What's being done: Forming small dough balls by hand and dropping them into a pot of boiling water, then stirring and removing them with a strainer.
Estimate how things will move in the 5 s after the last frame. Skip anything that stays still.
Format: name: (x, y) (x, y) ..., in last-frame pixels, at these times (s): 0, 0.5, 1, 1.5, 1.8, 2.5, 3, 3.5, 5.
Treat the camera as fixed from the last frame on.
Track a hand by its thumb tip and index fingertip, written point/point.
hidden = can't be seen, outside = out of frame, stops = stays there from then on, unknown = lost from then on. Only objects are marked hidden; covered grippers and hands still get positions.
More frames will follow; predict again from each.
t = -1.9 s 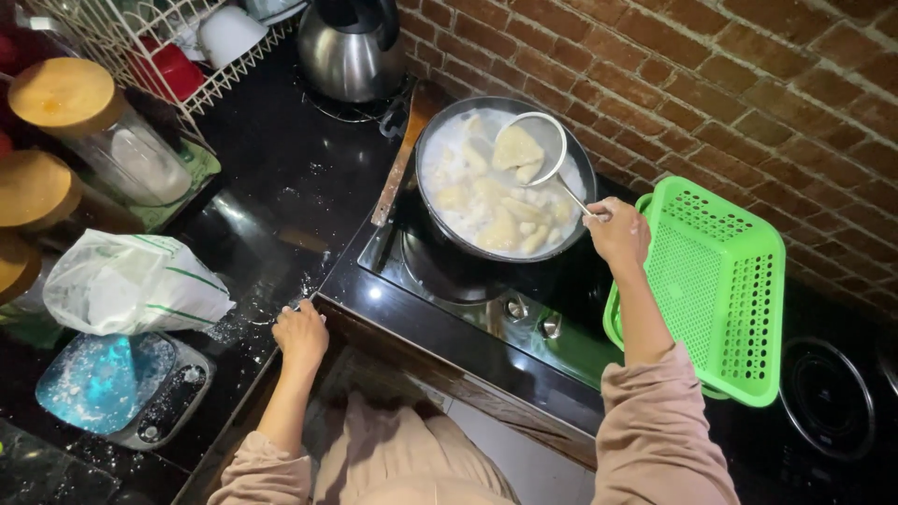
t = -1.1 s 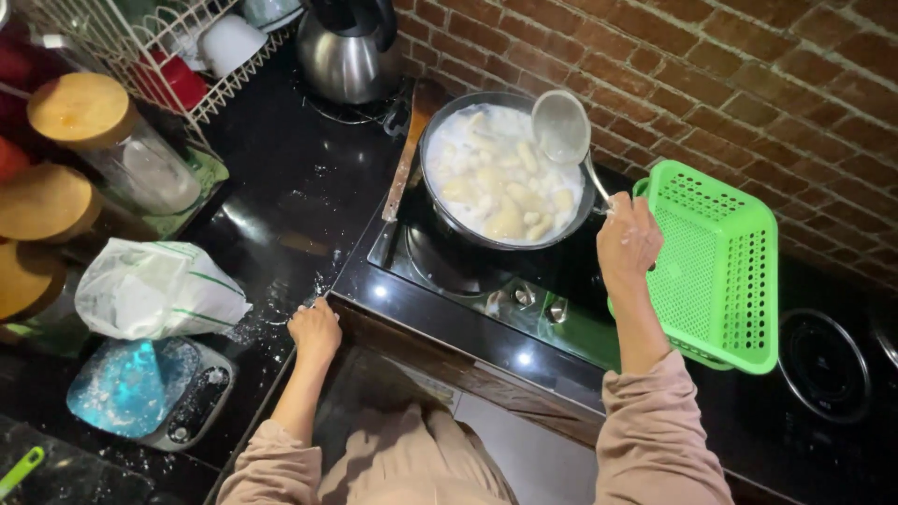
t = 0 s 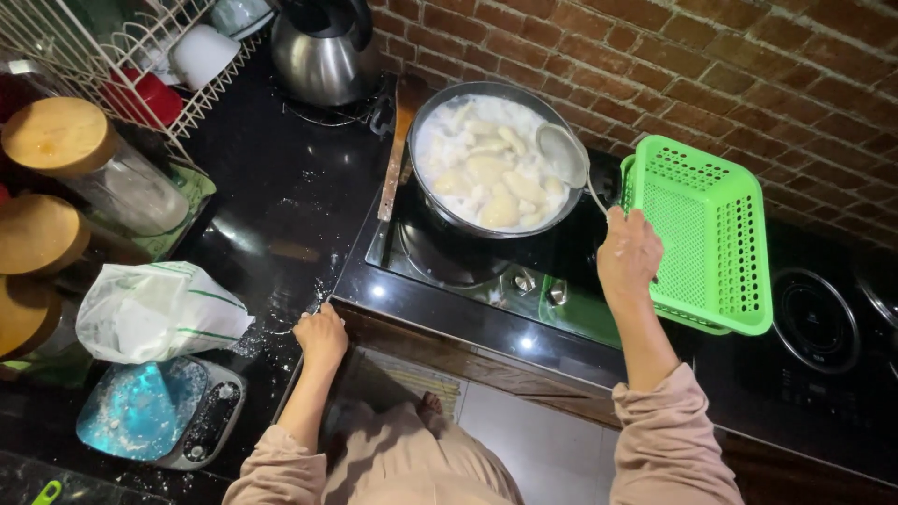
metal mesh strainer: (565, 159) (556, 192) (550, 171) (551, 162) (559, 161) (559, 161) (556, 157) (502, 132) (493, 141)
batch of small white dough balls: hidden hidden hidden hidden hidden (538, 168) (532, 160) (485, 141) (487, 135)
right hand: (618, 228)/(613, 218) (592, 231)/(585, 228) (593, 236)/(593, 227) (608, 232)/(608, 220) (606, 233)/(606, 225) (607, 229)/(609, 221) (602, 229)/(605, 219) (555, 192)/(553, 185) (546, 211)/(548, 199)

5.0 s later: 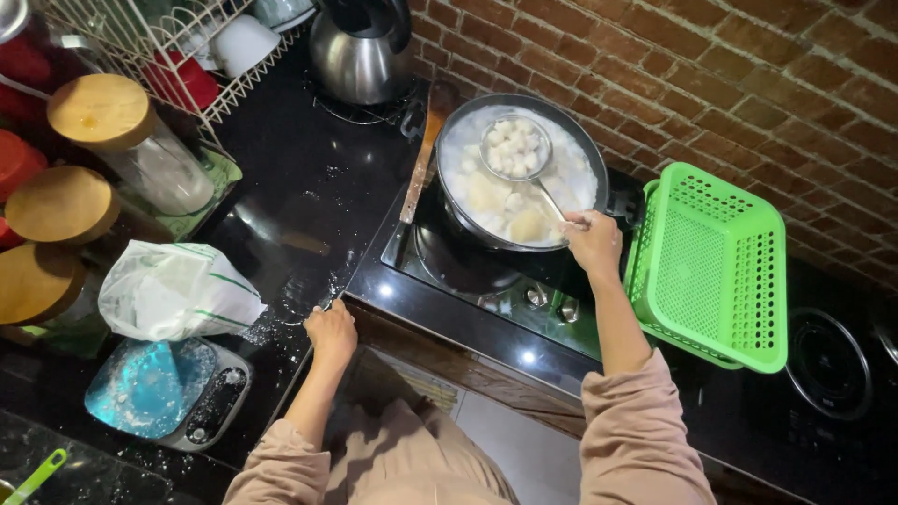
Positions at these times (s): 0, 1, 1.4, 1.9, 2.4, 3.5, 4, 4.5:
metal mesh strainer: (519, 153) (554, 142) (554, 171) (555, 176) (562, 171) (566, 182) (565, 184) (730, 228)
wooden spatula: (425, 150) (425, 150) (425, 150) (425, 150) (419, 151) (451, 179) (467, 191) (466, 192)
batch of small white dough balls: (514, 147) (548, 133) (547, 164) (549, 170) (555, 165) (561, 175) (559, 177) (724, 221)
left hand: (350, 321)/(337, 318) (356, 319)/(336, 310) (411, 310)/(405, 306) (412, 201)/(399, 198) (405, 185)/(411, 195) (428, 232)/(423, 231) (437, 240)/(432, 236) (435, 243)/(432, 238)
right hand: (565, 228)/(569, 216) (593, 234)/(600, 222) (592, 253)/(598, 243) (593, 259)/(598, 248) (595, 259)/(599, 249) (600, 260)/(603, 251) (599, 264)/(603, 253) (739, 315)/(742, 300)

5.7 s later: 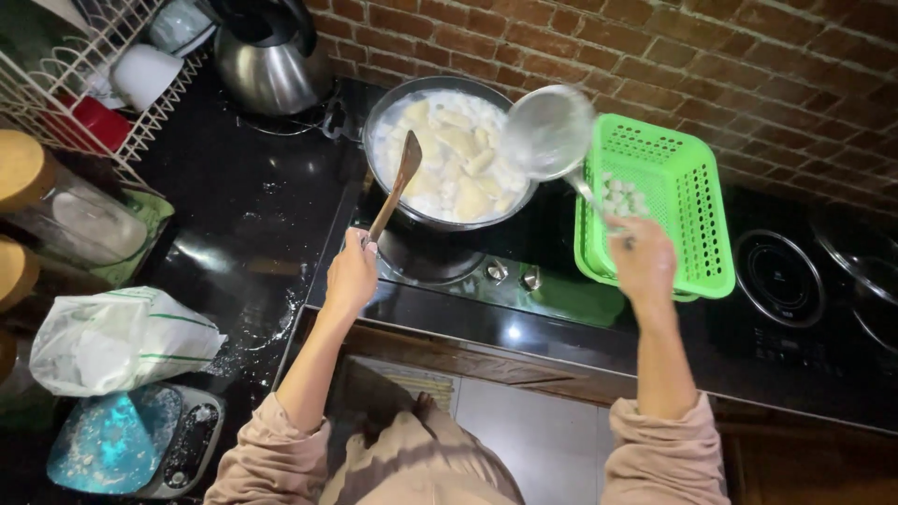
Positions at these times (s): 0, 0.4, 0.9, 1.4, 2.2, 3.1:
metal mesh strainer: (551, 139) (480, 174) (455, 186) (462, 178) (451, 189) (440, 189)
right hand: (613, 240)/(606, 222) (543, 243)/(535, 229) (518, 245)/(513, 237) (523, 238)/(516, 225) (519, 252)/(511, 238) (506, 249)/(502, 235)

